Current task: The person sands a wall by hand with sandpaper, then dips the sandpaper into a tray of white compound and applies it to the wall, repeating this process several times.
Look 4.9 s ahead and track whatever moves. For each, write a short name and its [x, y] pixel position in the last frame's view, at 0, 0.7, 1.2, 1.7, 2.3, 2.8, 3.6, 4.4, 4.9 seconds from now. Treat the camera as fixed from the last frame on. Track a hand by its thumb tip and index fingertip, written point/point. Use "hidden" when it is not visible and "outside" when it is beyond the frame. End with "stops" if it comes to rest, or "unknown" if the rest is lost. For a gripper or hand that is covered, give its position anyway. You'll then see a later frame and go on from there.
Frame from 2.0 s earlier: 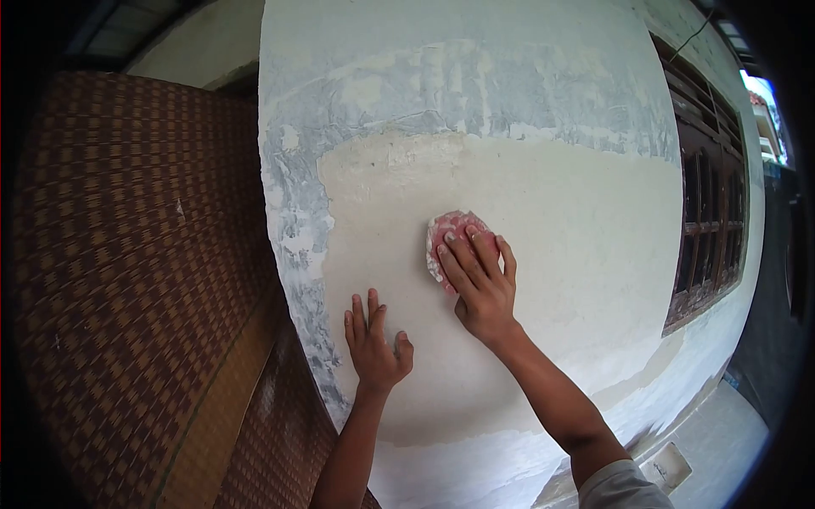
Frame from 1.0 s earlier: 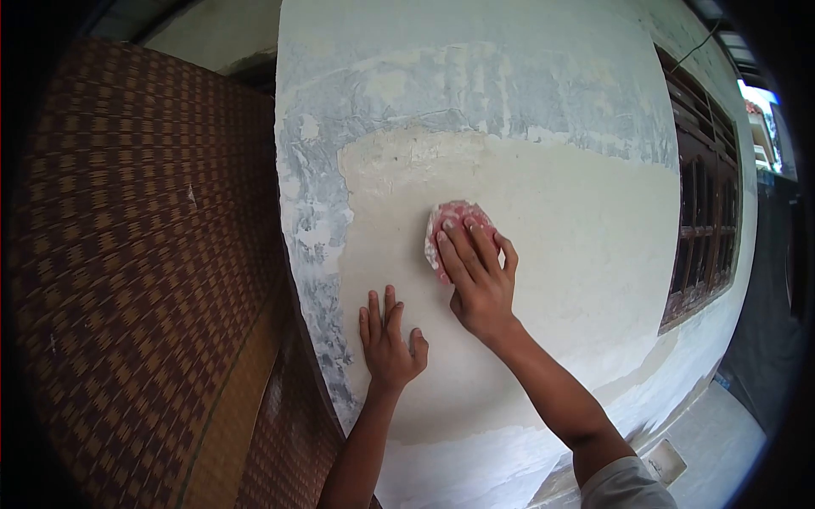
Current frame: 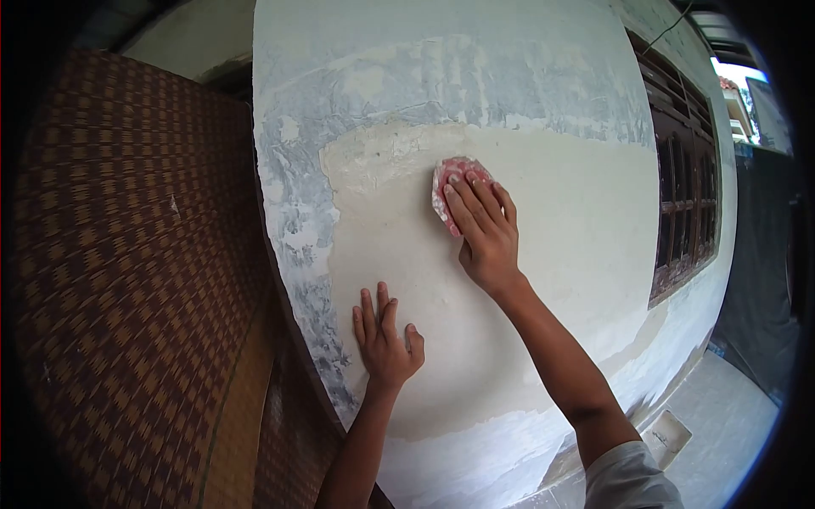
red sandpaper piece smeared with white compound: [462, 193] [453, 179] [424, 183] [544, 330] [672, 407] [672, 431] [667, 434] [654, 430] [652, 431]
right hand: [471, 222]/[448, 188] [461, 210]/[441, 174] [434, 216]/[410, 183] [547, 353]/[535, 329] [673, 413]/[673, 406] [675, 430]/[675, 426] [666, 438]/[668, 432] [651, 434]/[651, 429] [649, 435]/[649, 430]

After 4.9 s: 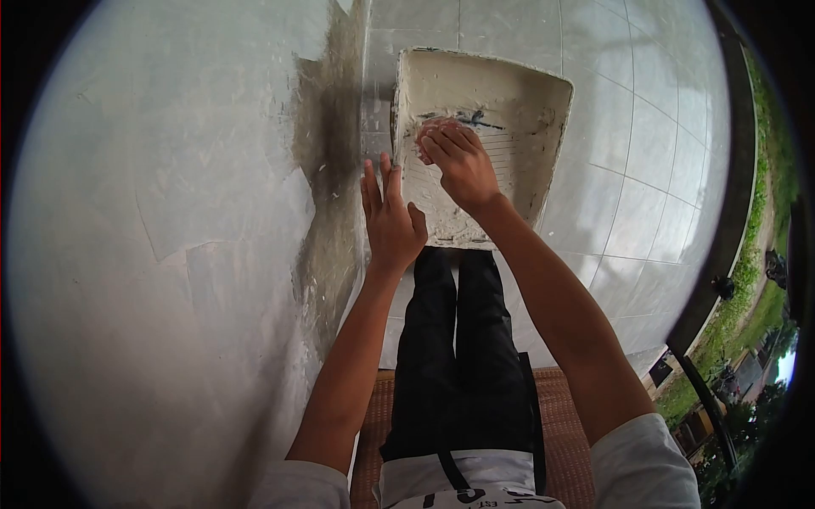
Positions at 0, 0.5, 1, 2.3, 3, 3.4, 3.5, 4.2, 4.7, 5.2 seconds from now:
red sandpaper piece smeared with white compound: [437, 137] [455, 158] [470, 170] [527, 283] hidden outside hidden hidden hidden hidden
left hand: [409, 204]/[396, 165] [419, 209]/[407, 173] [431, 208]/[423, 170] [431, 418]/[366, 436] unknown
right hand: [437, 156]/[427, 146] [458, 172]/[447, 166] [474, 181]/[459, 173] [559, 279]/[533, 231] unknown

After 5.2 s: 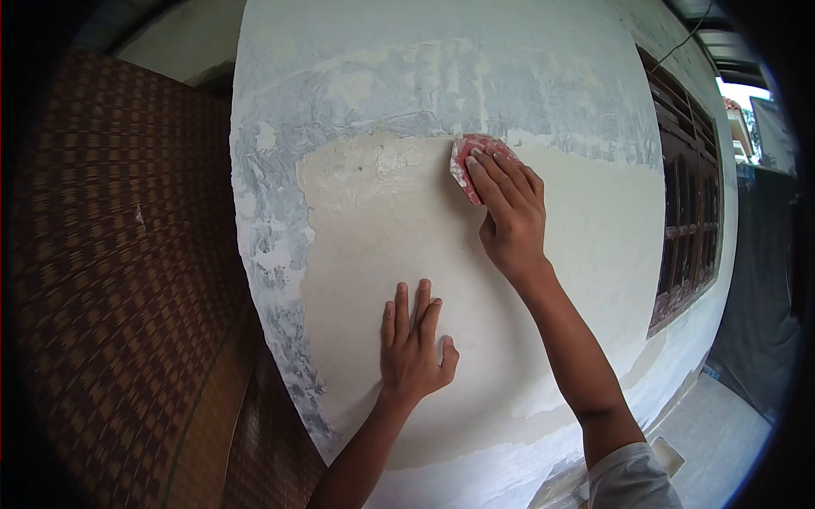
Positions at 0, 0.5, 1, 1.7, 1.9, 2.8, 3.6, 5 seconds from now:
red sandpaper piece smeared with white compound: [479, 165] [479, 170] [482, 189] [484, 194] [471, 189] [475, 203] [467, 164] [483, 183]
right hand: [495, 200]/[473, 163] [489, 207]/[469, 168] [490, 225]/[471, 189] [494, 229]/[473, 193] [480, 222]/[459, 189] [480, 241]/[461, 207] [477, 201]/[457, 160] [492, 218]/[475, 179]

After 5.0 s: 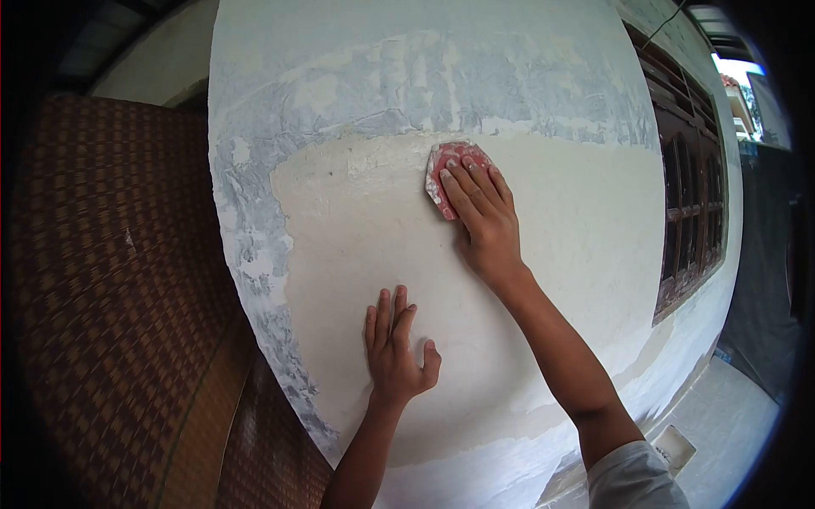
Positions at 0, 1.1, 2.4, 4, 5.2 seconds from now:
red sandpaper piece smeared with white compound: [457, 177] [446, 245] [413, 178] [446, 233] [445, 181]
right hand: [471, 213]/[447, 174] [456, 276]/[430, 248] [440, 213]/[406, 185] [459, 265]/[433, 234] [462, 222]/[434, 184]

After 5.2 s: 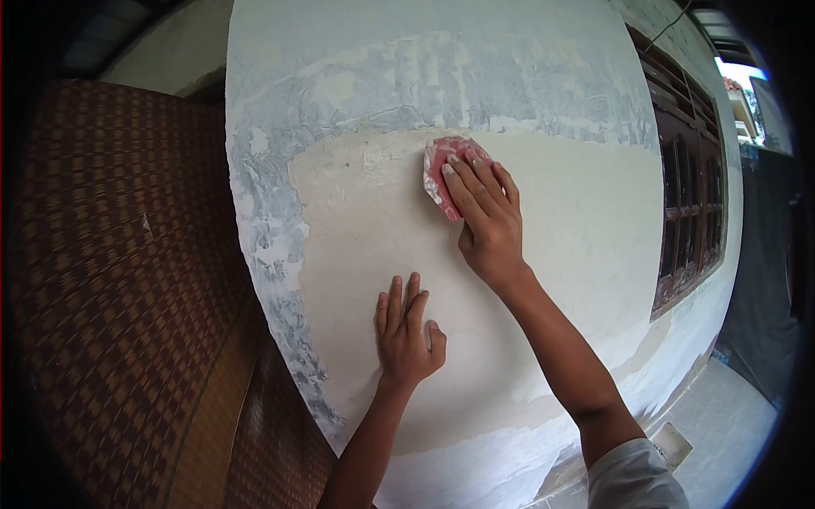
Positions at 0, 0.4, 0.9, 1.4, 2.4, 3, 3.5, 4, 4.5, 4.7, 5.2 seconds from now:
red sandpaper piece smeared with white compound: [456, 174] [465, 249] [454, 248] [464, 252] [467, 206] [454, 208] [445, 149] [473, 291] [584, 359] [613, 374] [683, 402]
right hand: [471, 213]/[446, 176] [477, 273]/[454, 244] [466, 266]/[442, 237] [472, 267]/[450, 245] [478, 240]/[454, 210] [465, 237]/[441, 208] [459, 183]/[433, 148] [485, 315]/[464, 290] [586, 377]/[584, 354] [613, 391]/[615, 368] [682, 412]/[685, 397]

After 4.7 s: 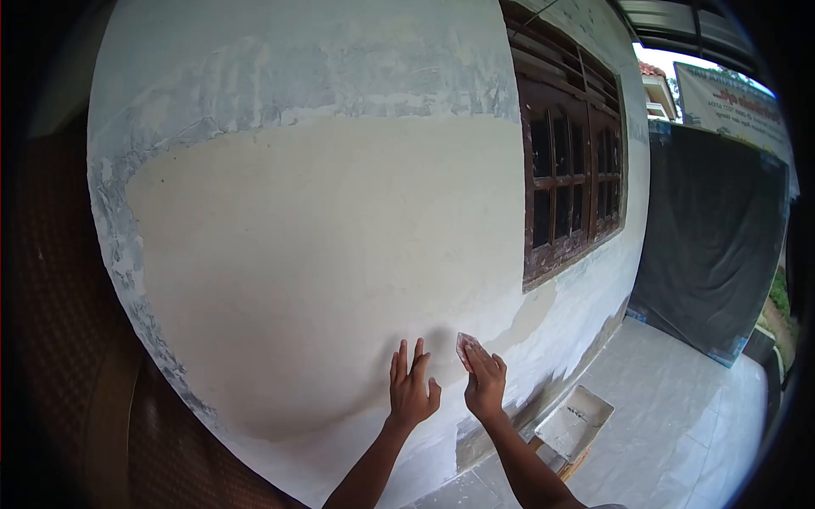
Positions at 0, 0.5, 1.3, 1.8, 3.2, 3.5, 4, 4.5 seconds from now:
red sandpaper piece smeared with white compound: [469, 351] [578, 372] [599, 399] [575, 407] [567, 418] [579, 413] stops
left hand: [431, 380]/[427, 353] [549, 391]/[551, 367] [563, 411]/[570, 396] [557, 418]/[564, 405] [548, 422]/[554, 408] [553, 425]/[560, 411] stops
right hand: [474, 369]/[468, 345] [580, 382]/[579, 366] [600, 406]/[600, 396] [576, 413]/[575, 404] [567, 423]/[566, 415] [578, 419]/[578, 411] stops

